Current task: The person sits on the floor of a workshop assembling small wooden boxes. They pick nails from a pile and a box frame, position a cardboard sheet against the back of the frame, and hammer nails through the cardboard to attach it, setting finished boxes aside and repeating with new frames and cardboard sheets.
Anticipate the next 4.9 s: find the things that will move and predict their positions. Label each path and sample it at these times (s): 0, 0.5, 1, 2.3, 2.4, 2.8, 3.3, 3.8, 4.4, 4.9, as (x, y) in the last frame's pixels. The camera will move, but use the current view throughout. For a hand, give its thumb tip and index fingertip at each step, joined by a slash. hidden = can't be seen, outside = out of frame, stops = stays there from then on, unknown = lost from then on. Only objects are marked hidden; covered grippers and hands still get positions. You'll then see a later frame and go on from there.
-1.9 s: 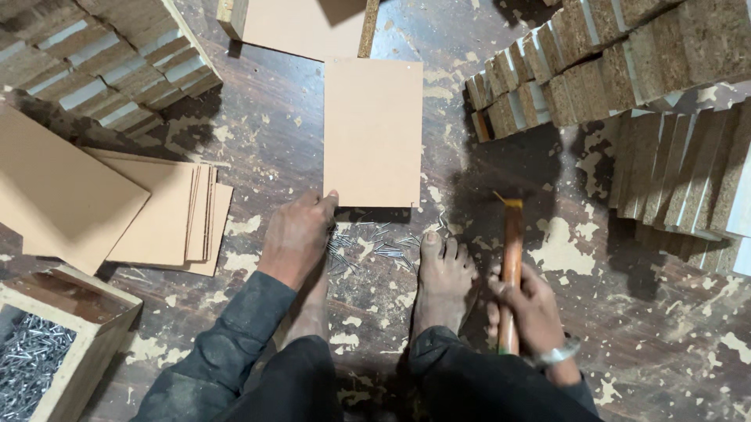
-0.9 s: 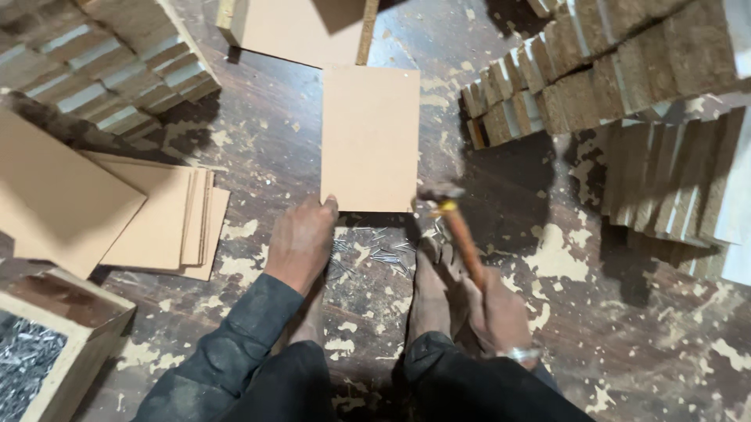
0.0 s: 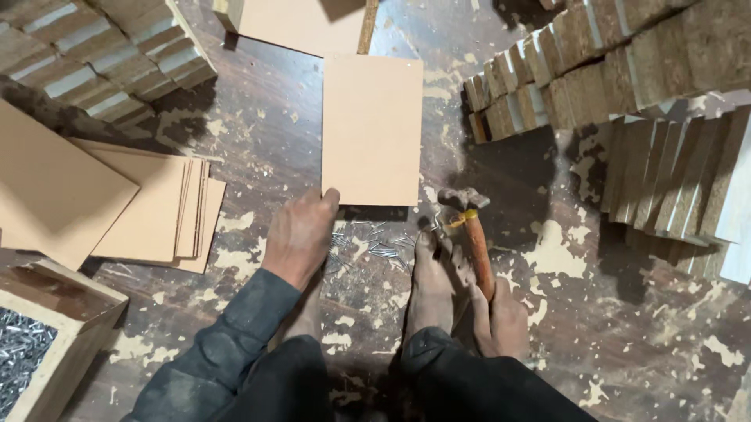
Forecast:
hammer with wooden handle: (479, 252) (462, 270) (462, 269) (466, 269) (467, 268) (483, 252) (422, 239) (413, 240) (431, 239) (429, 232)
small steel nail: hidden hidden hidden hidden hidden (337, 212) (346, 197) stops
left hand: (316, 211)/(324, 204) (311, 204)/(320, 202) (329, 221)/(317, 188) (339, 257)/(360, 242) (336, 251)/(353, 241) (322, 216)/(328, 204) (343, 198)/(340, 192) (343, 203)/(338, 192) (338, 209)/(337, 177) (337, 206)/(335, 175)
right hand: (476, 287)/(488, 283) (458, 301)/(467, 291) (457, 299)/(466, 294) (457, 301)/(461, 298) (458, 302)/(462, 299) (468, 297)/(475, 292) (435, 278)/(438, 264) (428, 271)/(437, 251) (446, 275)/(452, 260) (436, 265)/(443, 249)

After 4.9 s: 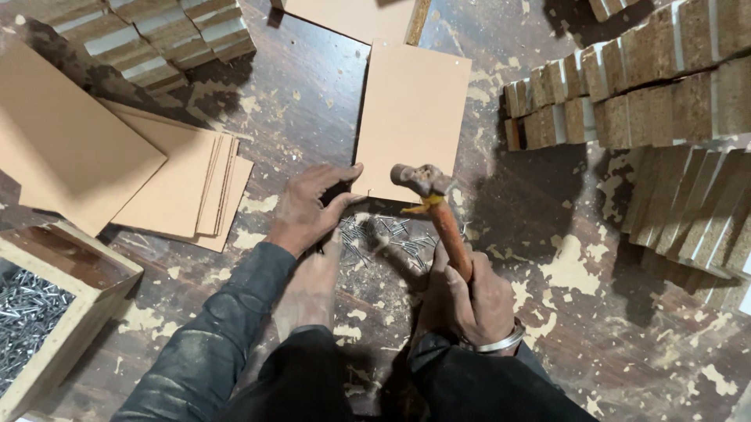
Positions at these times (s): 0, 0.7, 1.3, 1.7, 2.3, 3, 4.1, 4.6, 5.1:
hammer with wooden handle: (451, 234) (437, 226) (429, 240) (475, 263) (512, 267) (523, 250) stops
wooden box frame with cardboard back: (412, 124) (413, 124) (412, 125) (412, 126) (403, 143) (443, 188) (423, 137) (436, 128) (431, 126)
left hand: (356, 197)/(357, 166) (358, 197)/(360, 167) (350, 196)/(347, 146) (356, 203)/(352, 160) (352, 196)/(350, 194) (358, 201)/(345, 165) (372, 184)/(374, 131) (388, 176)/(382, 119) (366, 160)/(368, 145)
right hand: (448, 268)/(458, 252) (447, 265)/(455, 258) (449, 268)/(446, 237) (476, 297)/(484, 287) (503, 273)/(521, 259) (449, 235)/(445, 218) (573, 217)/(587, 206) unknown

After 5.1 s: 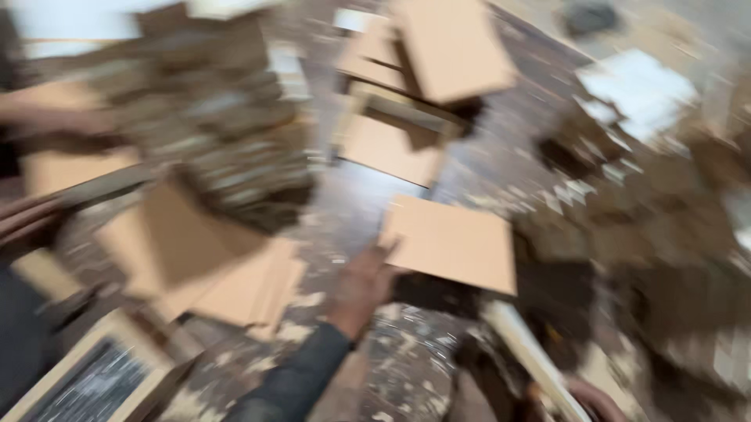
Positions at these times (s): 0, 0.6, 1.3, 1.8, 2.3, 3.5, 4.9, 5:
wooden box frame with cardboard back: (449, 244) (430, 243) (436, 244) (433, 247) (432, 248) (442, 241) (430, 241) (428, 240)
white-faced particleboard plank: hidden (449, 295) (445, 289) (444, 287) (439, 290) (444, 279) (434, 281) (432, 281)
left hand: (393, 270)/(395, 258) (380, 279)/(385, 242) (381, 285)/(386, 254) (382, 286)/(385, 258) (377, 285)/(380, 258) (378, 261)/(385, 235) (403, 269)/(383, 276) (400, 268)/(380, 275)

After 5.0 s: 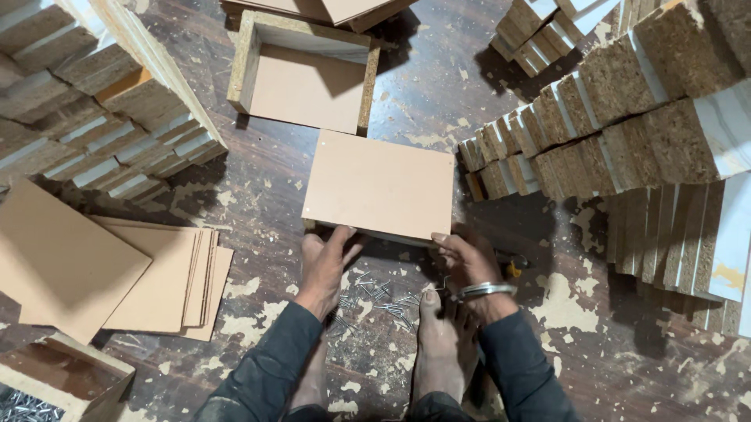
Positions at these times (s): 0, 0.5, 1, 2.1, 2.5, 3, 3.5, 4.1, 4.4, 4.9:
left hand: (352, 223)/(334, 233) (340, 233)/(332, 239) (320, 237)/(293, 192) (302, 240)/(313, 213) (292, 249)/(314, 223) (302, 247)/(313, 223) (297, 245)/(317, 214) (290, 244)/(315, 214) (293, 239)/(317, 215) (326, 290)/(318, 263)
right hand: (440, 237)/(439, 235) (432, 238)/(429, 225) (429, 242)/(449, 212) (436, 246)/(427, 219) (433, 242)/(423, 218) (435, 240)/(421, 214) (438, 239)/(421, 216) (432, 242)/(422, 221) (429, 238)/(420, 220) (487, 288)/(509, 278)

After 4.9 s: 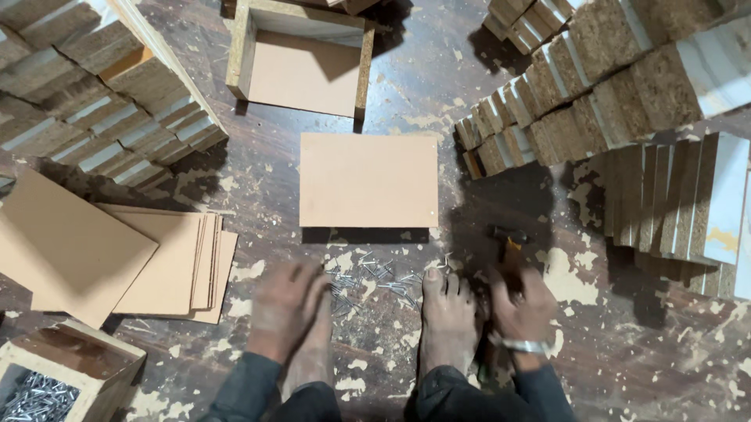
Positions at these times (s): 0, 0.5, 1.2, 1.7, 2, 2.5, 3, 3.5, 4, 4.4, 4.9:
hammer with wooden handle: (505, 287) (501, 299) (520, 315) (469, 281) (457, 276) (453, 277) (479, 275) (473, 272) (474, 277) (475, 258) (458, 265)
small steel nail: hidden hidden (382, 245) (403, 225) hidden hidden hidden hidden hidden hidden hidden
left hand: (329, 276)/(320, 250) (334, 281)/(337, 271) (376, 251)/(376, 245) (398, 233)/(399, 221) (396, 231)/(399, 216) (399, 231)/(399, 220) (401, 242)/(381, 184) (382, 271)/(369, 228) (343, 285)/(351, 275) (339, 272)/(341, 258) (340, 249)/(343, 240)
right hand: (488, 269)/(510, 258) (490, 306)/(510, 290) (508, 317)/(494, 308) (473, 319)/(471, 310) (468, 313)/(470, 298) (470, 310)/(472, 303) (474, 308)/(475, 297) (478, 305)/(481, 294) (471, 298)/(477, 290) (476, 287)/(483, 286) (464, 300)/(467, 297)

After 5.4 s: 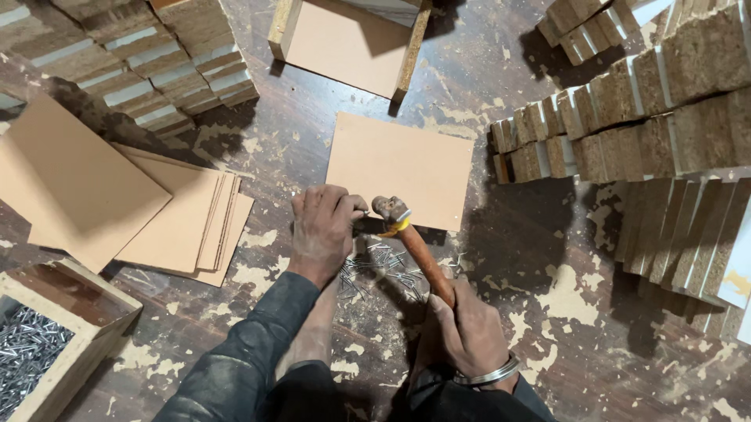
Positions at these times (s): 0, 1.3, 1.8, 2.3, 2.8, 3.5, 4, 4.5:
hammer with wooden handle: (427, 264) (417, 247) (424, 259) (489, 269) (515, 352) stops
wooden box frame with cardboard back: (399, 171) (400, 168) (399, 169) (403, 169) (397, 170) (436, 225) (453, 205) (472, 205)
white-faced particleboard plank: hidden hidden hidden hidden hidden (397, 217) (404, 200) (402, 200)
left hand: (356, 212)/(357, 205) (353, 215)/(350, 187) (340, 214)/(350, 188) (341, 212)/(353, 188) (340, 215)/(325, 165) (376, 220)/(372, 208) (343, 260)/(358, 248) (353, 256)/(363, 242)
right hand: (437, 298)/(442, 285) (429, 284)/(438, 279) (430, 292)/(437, 280) (482, 297)/(480, 300) (455, 255)/(481, 216) (442, 254)/(451, 217) (454, 246)/(472, 189) (553, 258)/(590, 241)

